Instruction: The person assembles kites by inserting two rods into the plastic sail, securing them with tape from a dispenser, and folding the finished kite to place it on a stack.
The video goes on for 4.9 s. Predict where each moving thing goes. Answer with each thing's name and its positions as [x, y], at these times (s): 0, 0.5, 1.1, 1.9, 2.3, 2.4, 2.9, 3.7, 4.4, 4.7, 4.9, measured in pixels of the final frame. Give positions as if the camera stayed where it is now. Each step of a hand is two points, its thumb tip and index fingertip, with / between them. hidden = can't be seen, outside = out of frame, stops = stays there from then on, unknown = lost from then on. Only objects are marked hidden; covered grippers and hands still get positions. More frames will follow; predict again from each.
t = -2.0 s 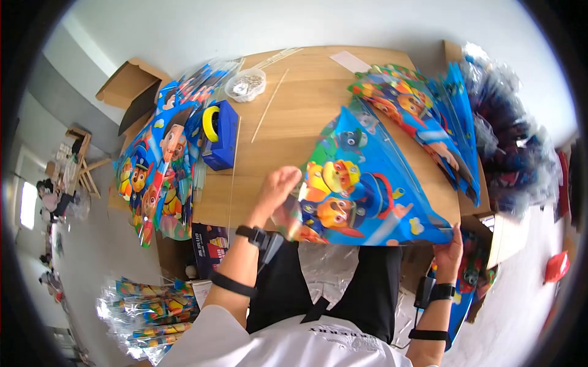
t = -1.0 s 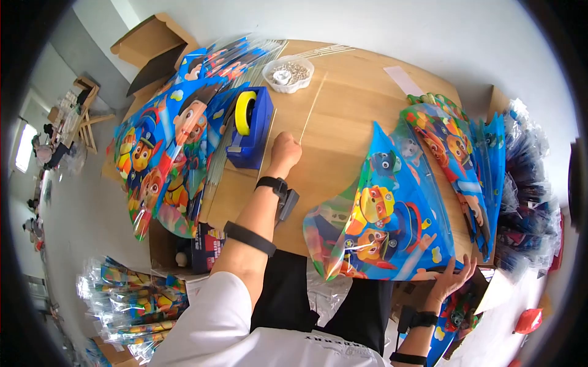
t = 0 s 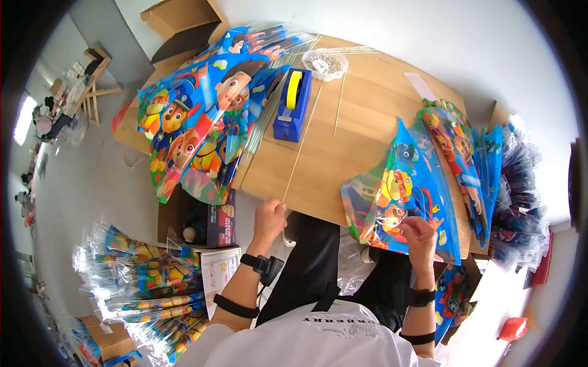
blue cartoon kite sail: [406, 200] [406, 200] [406, 200] [406, 200] [406, 200] [406, 200] [422, 210] [477, 278] [428, 237] [409, 210] [407, 203]
long thin kite rod: [302, 142] [240, 191] [234, 211] hidden hidden hidden hidden hidden hidden hidden hidden
left hand: [283, 206]/[283, 213] [239, 293]/[241, 294] [237, 309]/[240, 310] [220, 187]/[223, 191] [264, 181]/[255, 184] [321, 189]/[309, 183] [380, 204]/[381, 201] [424, 290]/[434, 282] [357, 164]/[353, 160] [349, 146]/[343, 144] [350, 143]/[346, 141]
right hand: [406, 226]/[407, 222] [392, 247]/[393, 243] [370, 263]/[371, 259] [370, 265]/[370, 260] [377, 255]/[378, 252] [394, 244]/[395, 243] [443, 241]/[455, 233] [501, 279]/[516, 252] [480, 235]/[483, 230] [483, 202]/[487, 202] [491, 201]/[496, 205]

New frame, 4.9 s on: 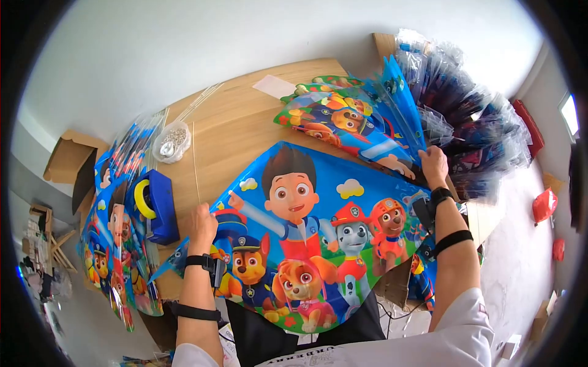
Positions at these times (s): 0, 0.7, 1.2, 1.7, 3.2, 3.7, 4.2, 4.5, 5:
blue cartoon kite sail: [300, 239] [244, 276] [244, 276] [244, 276] [244, 276] hidden hidden hidden hidden
blue cartoon kite sail: [363, 128] [363, 136] [317, 231] [310, 229] [321, 304] [299, 246] [295, 241] [161, 261] [161, 261]
blue cartoon kite sail: hidden hidden hidden hidden hidden [376, 129] [385, 127] [388, 125] [341, 276]
left hand: [214, 214]/[209, 215] [250, 235]/[247, 227] [316, 271]/[320, 257] [307, 246]/[303, 240] [180, 300]/[170, 294] [190, 230]/[191, 227] [194, 230]/[192, 223] [227, 209]/[224, 196] [268, 260]/[269, 259]
right hand: [422, 151]/[432, 149] [415, 169]/[416, 171] [360, 257]/[356, 247] [339, 273]/[333, 260] [434, 227]/[439, 226] [384, 179]/[391, 177] [422, 137]/[423, 139] [403, 170]/[405, 170] [350, 276]/[355, 278]

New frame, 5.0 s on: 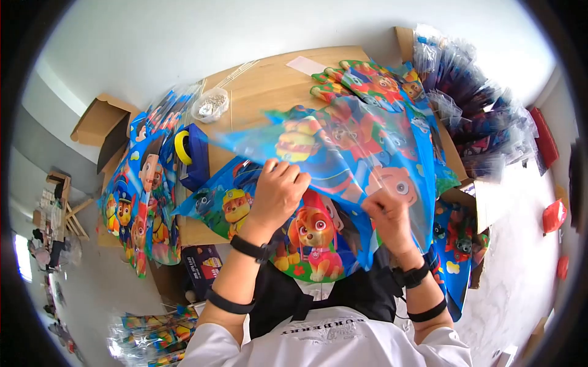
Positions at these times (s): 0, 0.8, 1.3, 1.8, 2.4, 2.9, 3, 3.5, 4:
blue cartoon kite sail: [363, 161] [363, 175] [369, 269] [321, 193] [336, 175] [336, 175] [336, 175] [336, 175] hidden
blue cartoon kite sail: hidden [318, 220] [224, 195] [255, 209] [263, 202] [269, 179] [275, 180] [274, 212] [315, 203]
left hand: [300, 181]/[300, 179] [237, 178]/[234, 170] [162, 162]/[166, 128] [228, 175]/[228, 169] [243, 163]/[238, 161] [230, 173]/[234, 172] [221, 174]/[223, 172] [219, 197]/[214, 194] [229, 170]/[224, 168]
right hand: [368, 203]/[371, 206] [435, 160]/[435, 150] [447, 125]/[442, 111] [394, 152]/[397, 147] [270, 178]/[281, 177] [315, 166]/[307, 153] [336, 163]/[330, 153] [301, 240]/[299, 219] [392, 144]/[395, 143]

